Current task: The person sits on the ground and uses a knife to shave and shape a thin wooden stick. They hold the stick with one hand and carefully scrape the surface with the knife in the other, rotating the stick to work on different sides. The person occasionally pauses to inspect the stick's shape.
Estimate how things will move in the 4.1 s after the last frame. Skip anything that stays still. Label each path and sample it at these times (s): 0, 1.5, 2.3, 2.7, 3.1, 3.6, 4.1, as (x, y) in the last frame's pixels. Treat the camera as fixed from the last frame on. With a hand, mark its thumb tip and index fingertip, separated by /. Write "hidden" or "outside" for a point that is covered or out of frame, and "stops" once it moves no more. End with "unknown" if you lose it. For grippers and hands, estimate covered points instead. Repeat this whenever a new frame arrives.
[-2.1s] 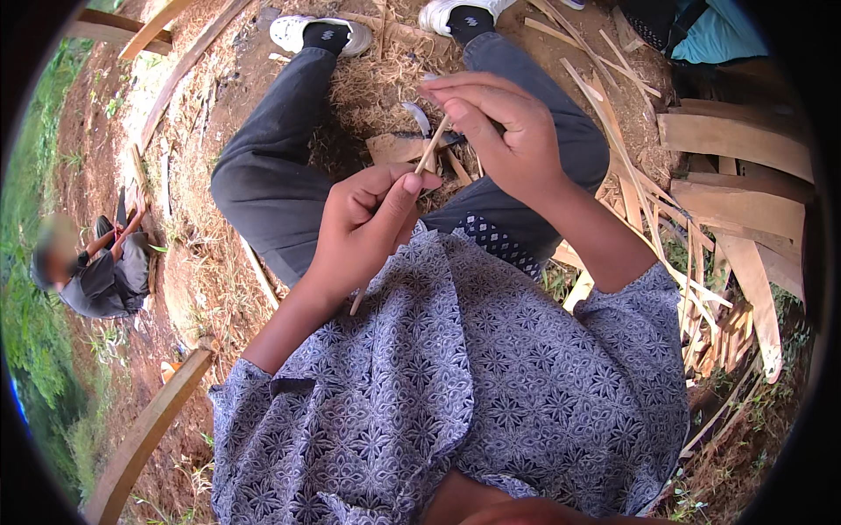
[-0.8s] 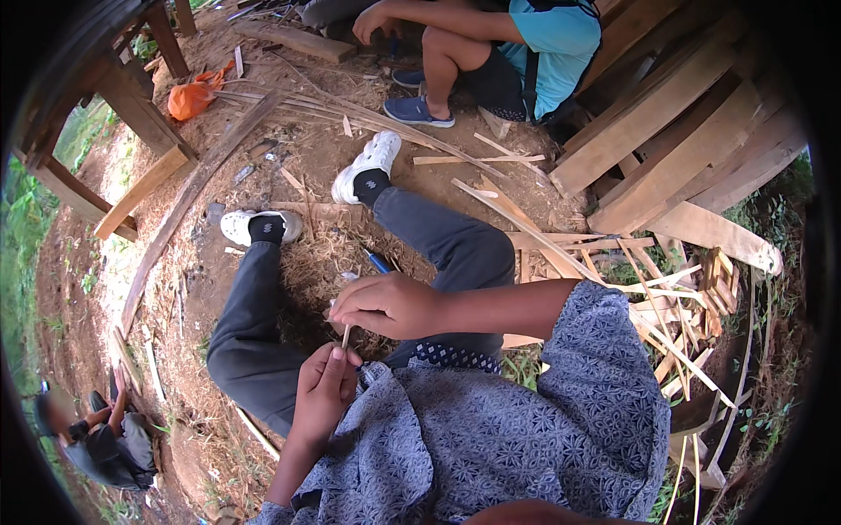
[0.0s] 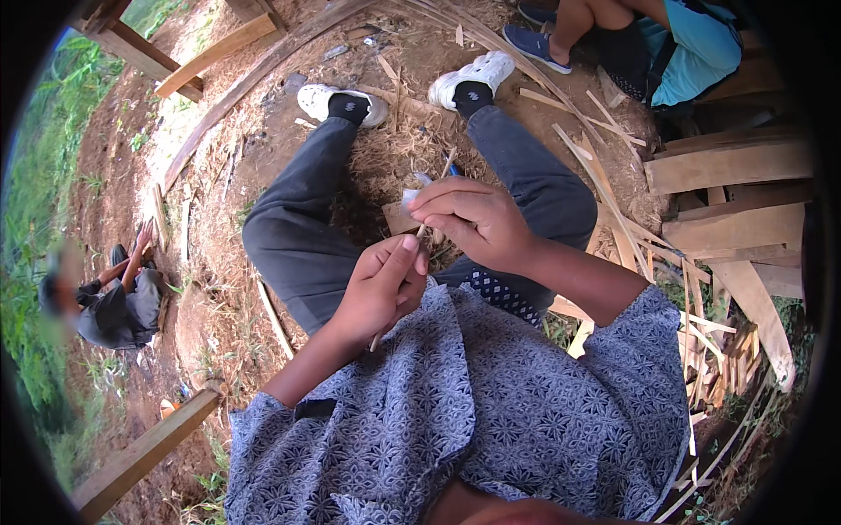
thin wooden stick: (418, 239) (424, 235) (421, 235) (420, 233) (421, 237) (422, 235) (413, 222)
small piece of sandpaper: (414, 201) (424, 185) (431, 177) (441, 161) (417, 202) (418, 196) (432, 153)
left hand: (410, 235)/(422, 271) (425, 239)/(440, 264) (422, 245)/(426, 251) (417, 241)/(428, 258) (411, 235)/(429, 260) (412, 234)/(429, 259) (406, 238)/(420, 257)
right hand: (431, 214)/(421, 208) (443, 200)/(437, 193) (445, 194)/(440, 185) (448, 191)/(442, 183) (442, 197)/(434, 192) (444, 192)/(436, 187) (438, 186)/(430, 179)

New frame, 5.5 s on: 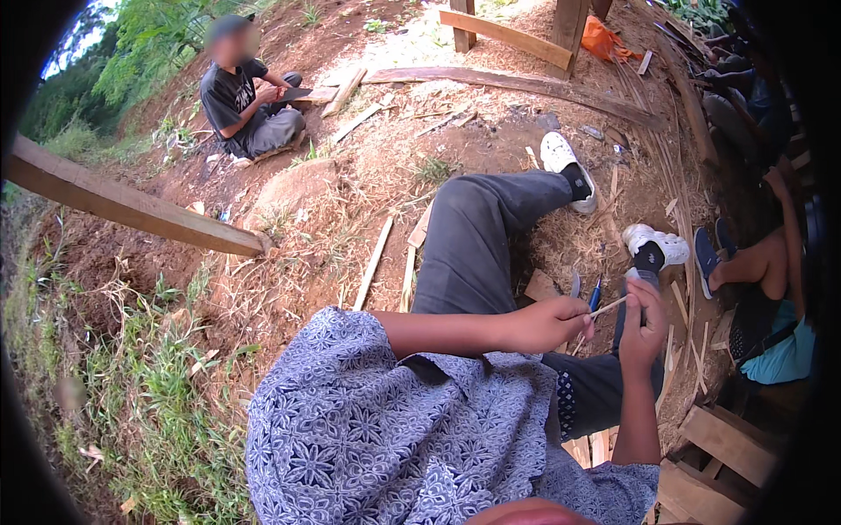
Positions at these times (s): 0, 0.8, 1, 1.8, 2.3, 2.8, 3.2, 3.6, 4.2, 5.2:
thin wooden stick: (597, 312) (591, 304) (596, 303) (595, 309) (599, 307) (600, 303) (604, 307) (603, 302) (600, 298) (599, 294)
small piece of sandpaper: (632, 280) (604, 282) (631, 273) (643, 286) (656, 279) (651, 276) (619, 290) (633, 280) (628, 272) (633, 271)
left hand: (591, 321)/(588, 337) (586, 311)/(583, 328) (592, 307)/(587, 324) (590, 315)/(583, 331) (592, 315)/(591, 326) (593, 312)/(592, 321) (601, 313)/(600, 322) (601, 308)/(601, 318) (595, 307)/(606, 309) (592, 303)/(600, 311)
right hand: (620, 303)/(620, 294) (617, 302)/(615, 292) (619, 300)/(616, 291) (650, 298)/(649, 287) (646, 302)/(646, 291) (647, 298)/(646, 287) (631, 304)/(629, 293) (629, 299)/(625, 289) (641, 288)/(636, 278) (629, 298)/(628, 279)

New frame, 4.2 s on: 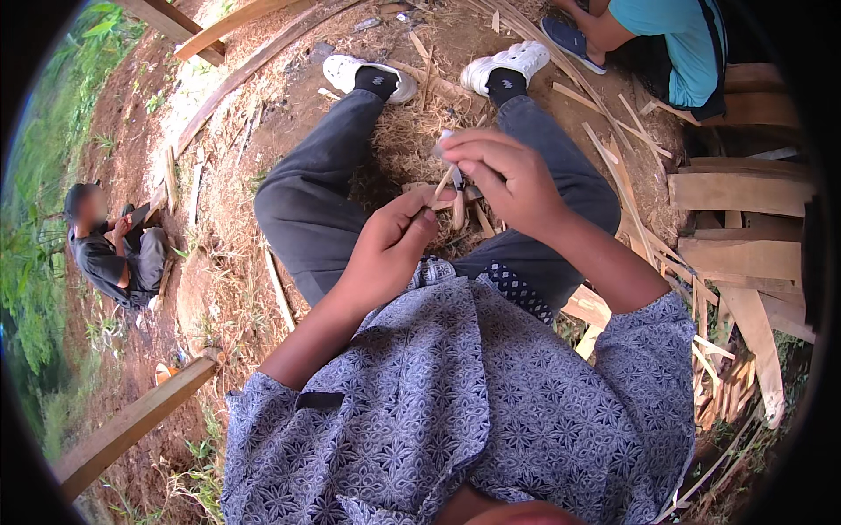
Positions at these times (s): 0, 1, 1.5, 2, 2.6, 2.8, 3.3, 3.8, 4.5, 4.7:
small piece of sandpaper: (445, 143) (448, 138) (434, 157) (437, 162) (465, 113) (446, 142) (540, 88) (480, 157) stops
left hand: (436, 212)/(456, 199) (429, 211)/(451, 206) (430, 211)/(450, 208) (432, 208)/(450, 191) (430, 214)/(447, 201) (425, 207)/(450, 201) (412, 217)/(438, 229) (428, 215)/(447, 222) (428, 225)/(445, 228) (433, 229)/(451, 225)
right hand: (477, 145)/(462, 139) (469, 168)/(451, 151) (465, 167)/(446, 155) (467, 170)/(450, 162) (481, 144)/(464, 133) (479, 146)/(458, 137) (557, 109)/(543, 97) (505, 157)/(483, 124) (505, 170)/(481, 144) (503, 173)/(482, 162)

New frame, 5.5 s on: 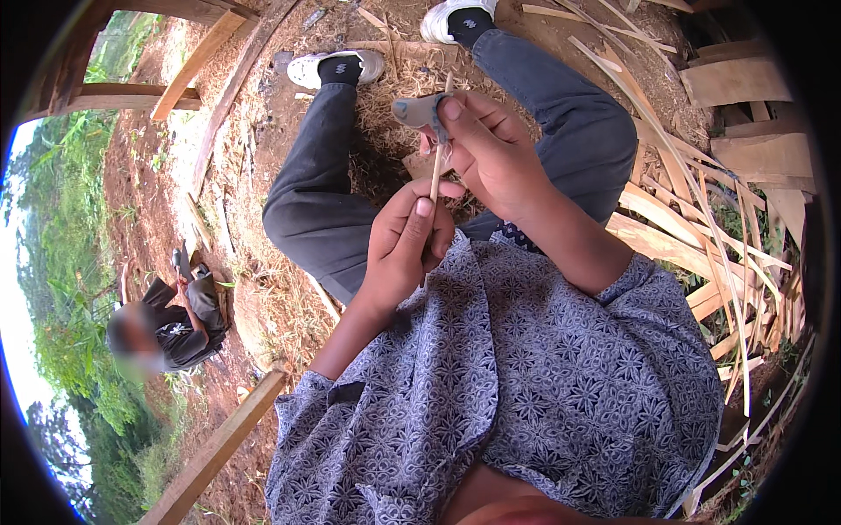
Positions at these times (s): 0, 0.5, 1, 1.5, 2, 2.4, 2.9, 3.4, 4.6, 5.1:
thin wooden stick: (436, 171) (439, 176) (432, 166) (411, 156) (423, 154) (421, 162) (450, 152) (457, 155) (452, 160) (428, 154)
small piece of sandpaper: (423, 114) (446, 88) (407, 115) (395, 121) (398, 93) (407, 122) (425, 59) (433, 66) (433, 111) (382, 84)
left hand: (427, 198)/(457, 189) (426, 211)/(447, 236) (426, 202)/(449, 225) (406, 202)/(436, 232) (425, 215)/(454, 243) (426, 215)/(456, 242) (440, 220)/(468, 248) (451, 225)/(474, 255) (446, 214)/(471, 243) (437, 201)/(466, 212)
right hand: (457, 103)/(422, 119) (465, 75)/(429, 94) (431, 100)/(397, 124) (387, 105)/(372, 132) (404, 59)/(388, 96) (395, 94)/(388, 129) (401, 62)/(395, 102) (432, 30)/(405, 75) (433, 82)/(415, 123) (391, 51)/(372, 91)

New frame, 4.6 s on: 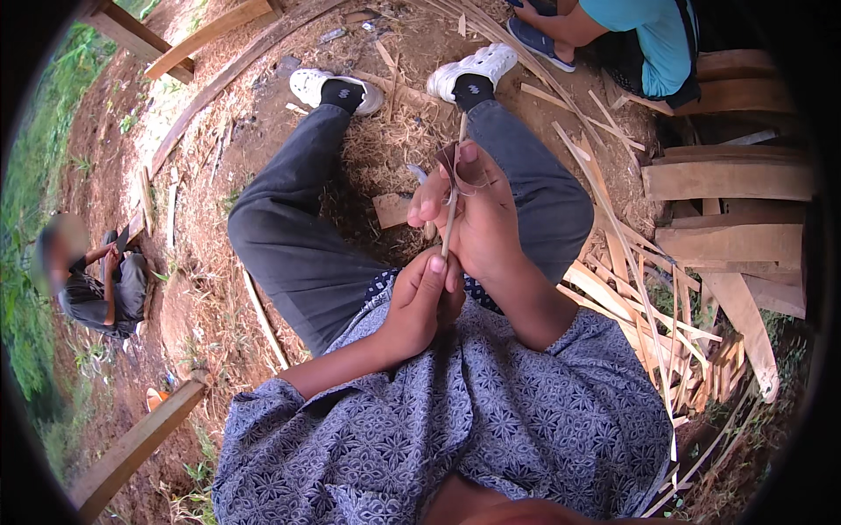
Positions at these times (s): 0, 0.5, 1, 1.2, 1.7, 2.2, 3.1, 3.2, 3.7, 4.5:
thin wooden stick: (452, 210) (430, 199) (440, 193) (449, 205) (445, 197) (440, 197) (448, 193) (440, 186) (437, 191) (468, 170)
small piece of sandpaper: (460, 165) (426, 127) (465, 123) (495, 108) (456, 109) (453, 122) (456, 135) (432, 199) (437, 198) (461, 174)
left hand: (436, 256)/(450, 286) (429, 243)/(449, 258) (414, 227)/(435, 269) (423, 229)/(427, 279) (424, 232)/(437, 275) (422, 231)/(437, 270) (434, 234)/(445, 271) (426, 231)/(439, 267) (429, 229)/(441, 269) (450, 244)/(454, 274)
right hand: (471, 141)/(439, 170) (446, 103)/(412, 129) (483, 102)/(444, 121) (500, 91)/(458, 115) (466, 87)/(437, 118) (456, 107)/(427, 140) (460, 121)/(430, 148) (441, 167)/(419, 193) (444, 172)/(422, 200) (476, 141)/(448, 168)

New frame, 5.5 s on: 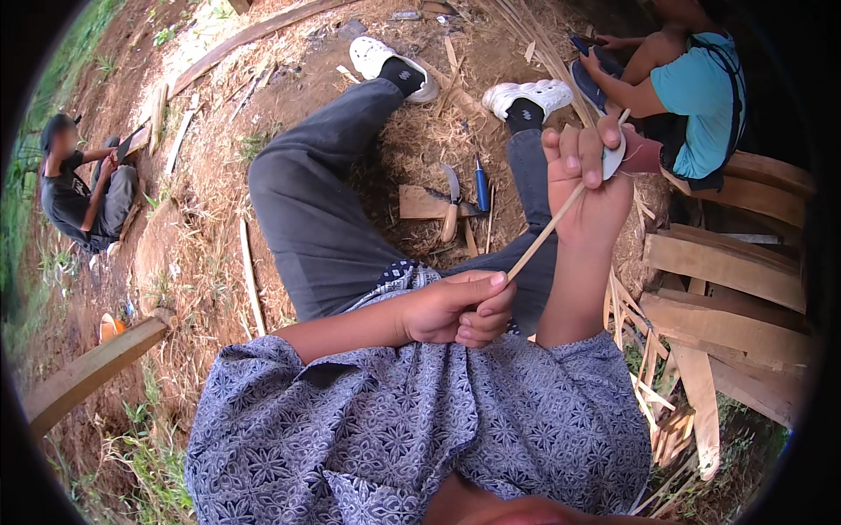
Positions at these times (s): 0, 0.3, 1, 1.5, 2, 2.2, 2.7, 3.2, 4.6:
thin wooden stick: (562, 211) (549, 205) (544, 193) (529, 200) (520, 186) (543, 211) (526, 179) (594, 142) (540, 166)
small piece of sandpaper: (627, 152) (587, 174) (565, 169) (539, 173) (508, 195) (582, 165) (508, 199) (579, 154) (525, 173)
left hand: (501, 269)/(478, 312) (495, 258)/(479, 300) (492, 254)/(479, 294) (494, 262)/(480, 297) (490, 265)/(479, 298) (495, 280)/(481, 312) (486, 250)/(474, 287) (503, 263)/(487, 297) (498, 243)/(483, 278)
right hand: (629, 127)/(610, 143) (606, 151)/(565, 164) (581, 158)/(553, 160) (557, 174)/(526, 168) (536, 187)/(503, 208) (603, 149)/(558, 163) (547, 170)/(499, 177) (593, 148)/(550, 141) (563, 164)/(517, 155)

